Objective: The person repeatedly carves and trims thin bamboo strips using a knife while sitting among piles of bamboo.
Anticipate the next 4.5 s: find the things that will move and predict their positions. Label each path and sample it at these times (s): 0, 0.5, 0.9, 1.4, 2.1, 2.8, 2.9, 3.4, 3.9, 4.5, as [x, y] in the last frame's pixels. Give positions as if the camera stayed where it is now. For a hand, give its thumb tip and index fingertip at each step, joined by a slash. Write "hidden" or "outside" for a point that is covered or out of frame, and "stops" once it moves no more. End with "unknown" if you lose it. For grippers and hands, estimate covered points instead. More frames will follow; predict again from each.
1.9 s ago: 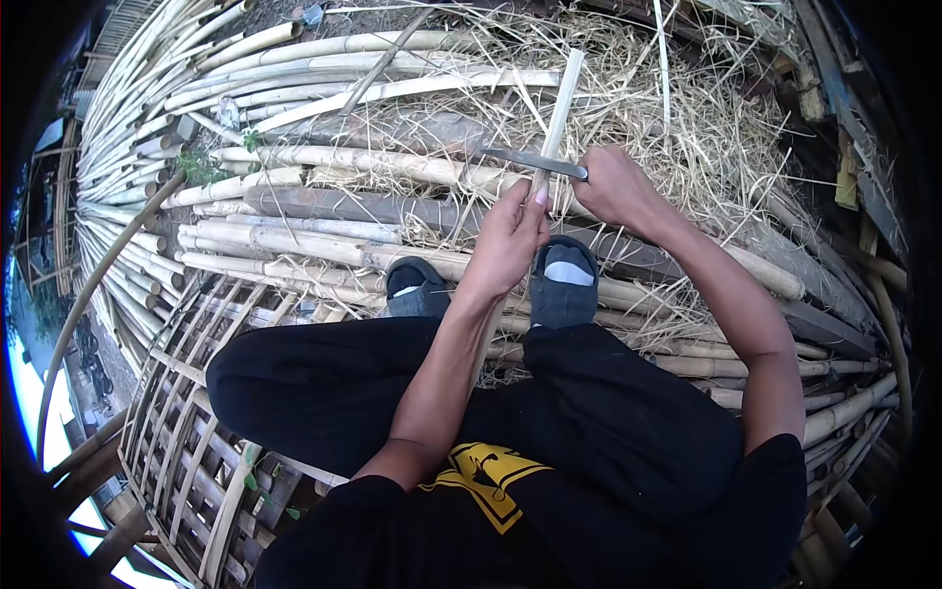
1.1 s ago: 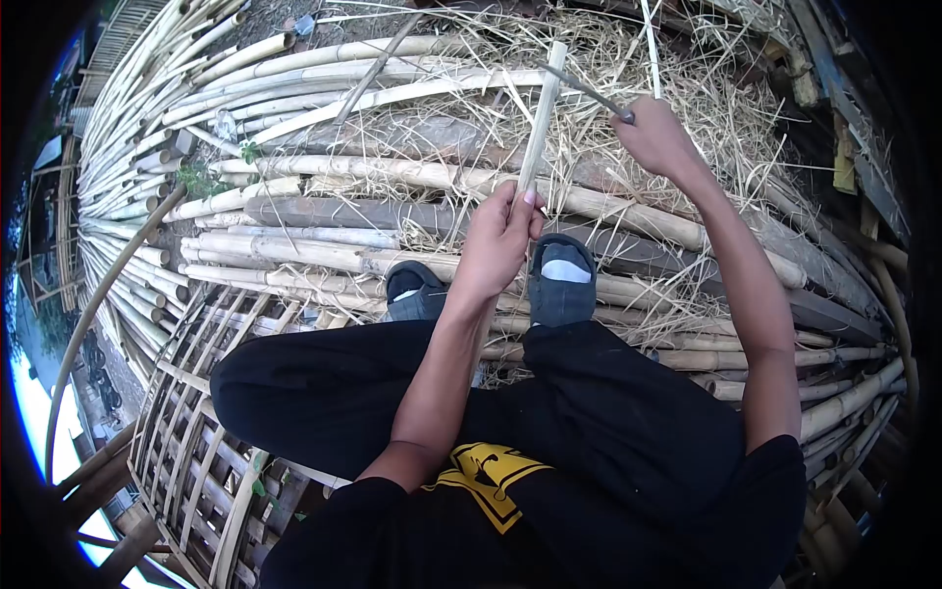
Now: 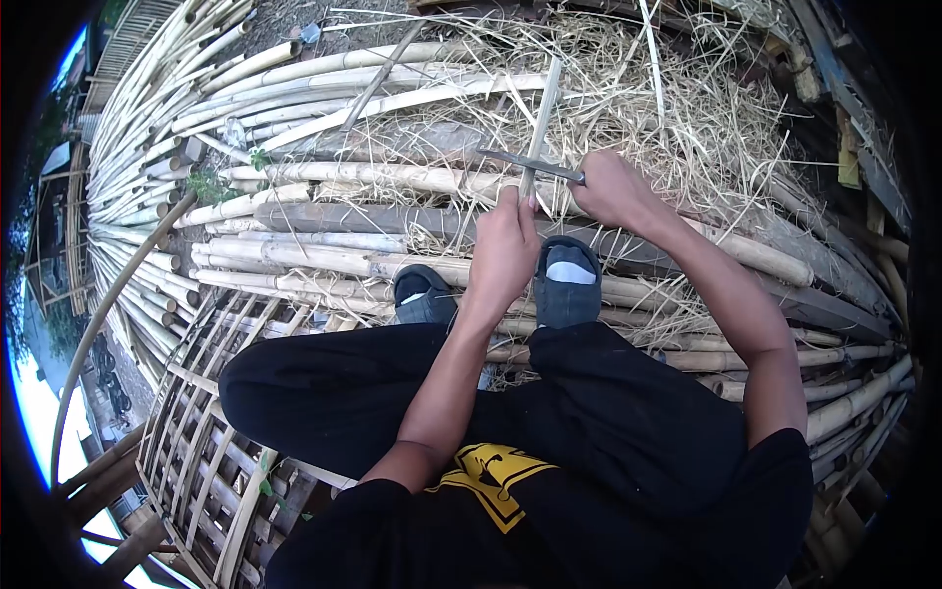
flat bamboo strip: [533, 155] [534, 166] [533, 194] [526, 185] [510, 182] [541, 176] [533, 180] [524, 176] [515, 180] [504, 167]
knife with dark handle: [545, 166] [555, 148] [747, 72] [536, 169] [711, 98] [590, 106] [560, 133] [538, 172] [539, 159] [550, 128]
left hand: [530, 198]/[525, 213] [534, 194]/[526, 208] [531, 223]/[526, 238] [535, 199]/[542, 213] [514, 201]/[530, 210] [539, 209]/[549, 224] [533, 206]/[542, 224] [518, 210]/[518, 218] [511, 198]/[510, 211] [497, 201]/[495, 212]
right hand: [581, 184]/[598, 190] [592, 150]/[602, 146] [734, 70]/[740, 84] [576, 184]/[593, 190] [693, 97]/[702, 124] [569, 124]/[594, 156] [561, 154]/[598, 178] [561, 188]/[583, 190] [563, 161]/[578, 160] [574, 148]/[591, 160]

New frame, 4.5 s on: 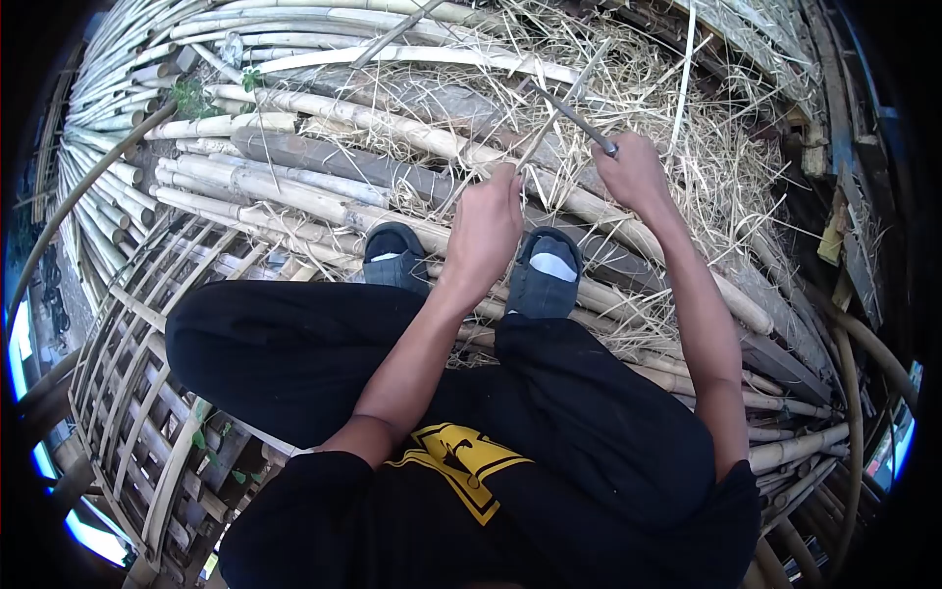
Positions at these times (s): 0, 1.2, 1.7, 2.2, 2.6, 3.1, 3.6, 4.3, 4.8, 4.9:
flat bamboo strip: [533, 147] [543, 163] [554, 157] [552, 154] [565, 174] [566, 157] [569, 167] [582, 157] [544, 153] [532, 154]
knife with dark handle: [581, 124] [553, 156] [743, 137] [544, 168] [756, 144] [557, 170] [768, 132] [638, 117] [573, 122] [555, 146]
left hand: [516, 178]/[509, 189] [532, 187]/[520, 205] [538, 191]/[527, 216] [532, 193]/[522, 207] [545, 204]/[532, 228] [541, 200]/[526, 218] [550, 199]/[535, 219] [556, 191]/[553, 187] [533, 179]/[531, 176] [527, 177]/[528, 169]
right hand: [599, 150]/[610, 166] [574, 175]/[583, 185] [727, 134]/[728, 157] [574, 181]/[584, 190] [747, 141]/[746, 160] [587, 192]/[596, 197] [757, 125]/[753, 149] [602, 128]/[598, 145] [584, 156]/[593, 175] [571, 173]/[586, 189]

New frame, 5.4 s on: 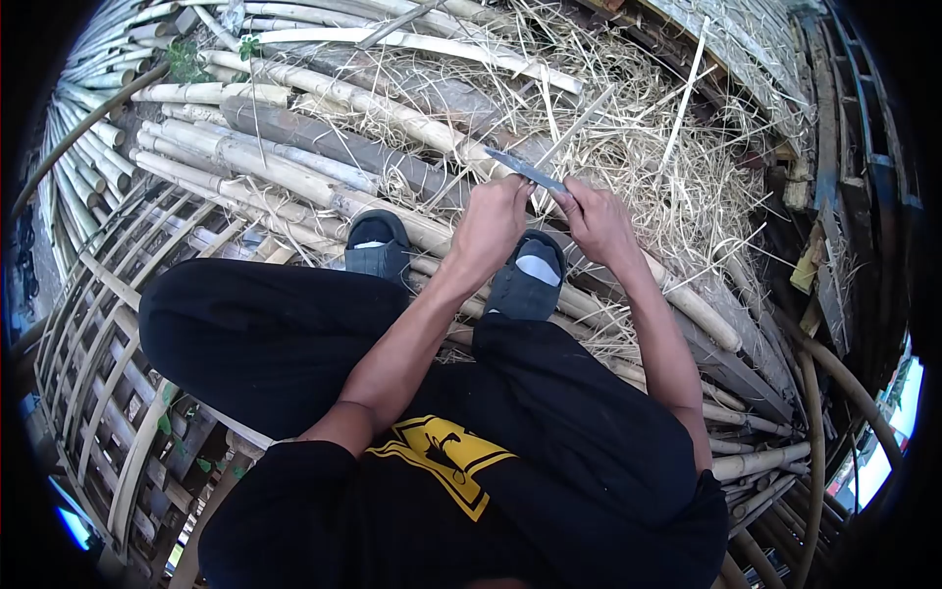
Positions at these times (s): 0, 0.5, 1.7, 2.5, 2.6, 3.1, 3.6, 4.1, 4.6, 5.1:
flat bamboo strip: [548, 156] [528, 158] [541, 170] [550, 151] [548, 154] [533, 158] [558, 134] [559, 150] [563, 163] [559, 180]
knife with dark handle: [536, 175] [649, 128] [598, 134] [540, 172] [540, 174] [641, 125] [559, 159] [546, 172] [711, 160] [574, 169]
left hand: [527, 187]/[520, 198] [522, 183]/[515, 192] [526, 195]/[524, 196] [532, 187]/[536, 182] [532, 190]/[534, 186] [527, 183]/[531, 173] [537, 183]/[540, 164] [533, 193]/[536, 174] [545, 196]/[546, 181] [547, 200]/[546, 179]
right hand: [558, 190]/[574, 199] [648, 136]/[640, 165] [609, 158]/[612, 178] [565, 193]/[577, 208] [563, 194]/[576, 208] [647, 144]/[641, 166] [589, 179]/[603, 203] [567, 194]/[580, 210] [710, 168]/[694, 198] [592, 185]/[604, 202]

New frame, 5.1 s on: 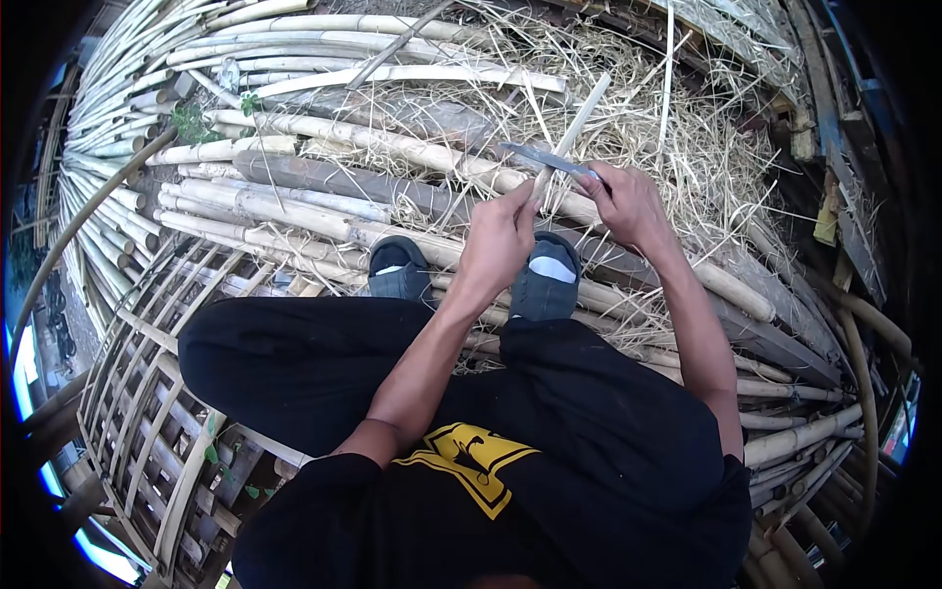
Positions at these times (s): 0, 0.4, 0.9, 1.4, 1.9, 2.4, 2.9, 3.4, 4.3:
flat bamboo strip: [545, 177] [520, 152] [578, 173] [519, 153] [501, 150] [515, 154] [536, 151] [537, 165] [545, 154]
knife with dark handle: [559, 163] [782, 118] [657, 98] [546, 141] [528, 116] [534, 144] [545, 164] [606, 95] [543, 173]
left hand: [536, 198]/[533, 179] [514, 185]/[514, 167] [563, 207]/[563, 205] [524, 168]/[534, 168] [506, 173]/[514, 176] [520, 173]/[529, 170] [530, 187]/[532, 186] [535, 192]/[538, 185] [526, 201]/[530, 187]
right hand: [579, 175]/[597, 190] [775, 130]/[755, 159] [619, 118]/[608, 136] [576, 154]/[601, 165] [553, 130]/[569, 140] [558, 152]/[584, 172] [565, 172]/[590, 174] [633, 122]/[645, 147] [574, 189]/[591, 206]

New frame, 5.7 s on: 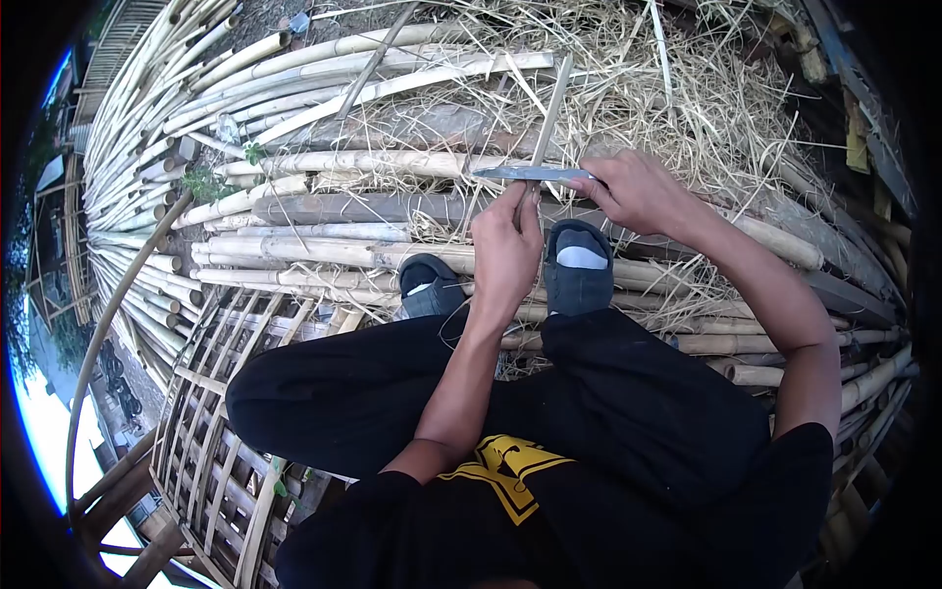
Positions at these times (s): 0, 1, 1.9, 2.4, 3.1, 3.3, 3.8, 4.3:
flat bamboo strip: [539, 153] [548, 162] [538, 145] [535, 159] [532, 159] [537, 158] [529, 165] [556, 183]
knife with dark handle: [545, 174] [577, 135] [544, 168] [584, 114] [719, 19] [570, 125] [597, 51] [629, 40]
left hand: [531, 197]/[532, 188] [536, 202]/[535, 188] [524, 197]/[520, 188] [540, 192]/[543, 184] [536, 193]/[541, 204] [540, 194]/[546, 199] [539, 198]/[538, 200] [570, 218]/[563, 207]
right hand: [572, 182]/[597, 185] [604, 129]/[635, 143] [575, 170]/[598, 168] [614, 132]/[641, 151] [718, 30]/[724, 64] [599, 140]/[627, 158] [624, 82]/[646, 110] [620, 75]/[646, 88]

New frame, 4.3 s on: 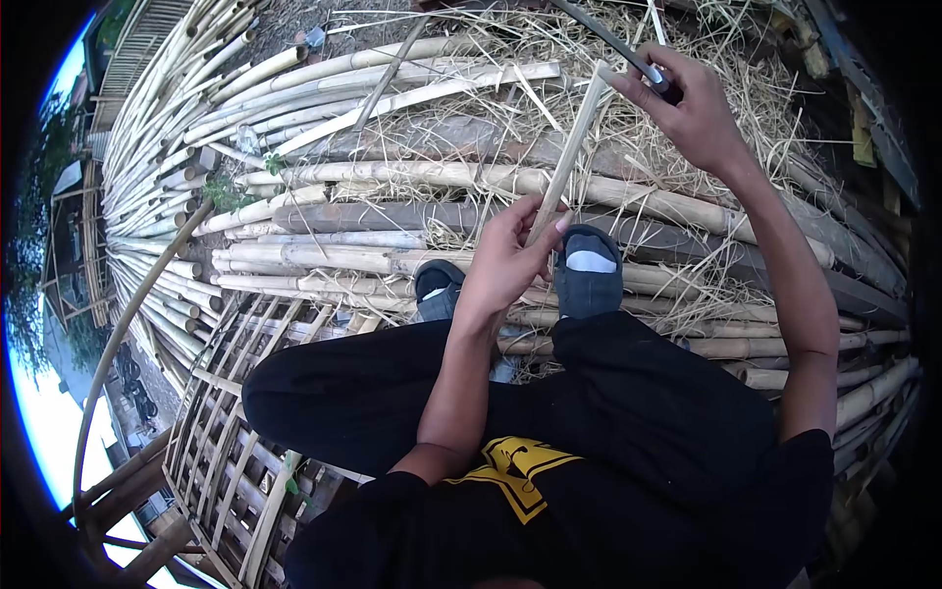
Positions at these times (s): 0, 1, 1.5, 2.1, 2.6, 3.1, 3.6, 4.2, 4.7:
flat bamboo strip: [556, 186] [564, 174] [576, 155] [575, 142] [600, 160] [590, 135] [526, 129] [529, 121] [527, 115]
knife with dark handle: [618, 46] [652, 36] [694, 35] [701, 33] [701, 40] [612, 104] [530, 170] [529, 183] [558, 134]
left hand: [572, 220]/[566, 210] [549, 230]/[538, 236] [510, 221]/[508, 219] [482, 191]/[485, 203] [445, 192]/[423, 180] [540, 214]/[546, 244] [522, 193]/[530, 197] [529, 196]/[540, 201] [529, 193]/[540, 198]
right hand: [611, 80]/[639, 91] [644, 61]/[666, 60] [650, 35]/[678, 40] [655, 30]/[687, 47] [678, 48]/[701, 52] [647, 19]/[664, 21] [557, 181]/[580, 186] [558, 191]/[582, 197] [579, 142]/[603, 145]

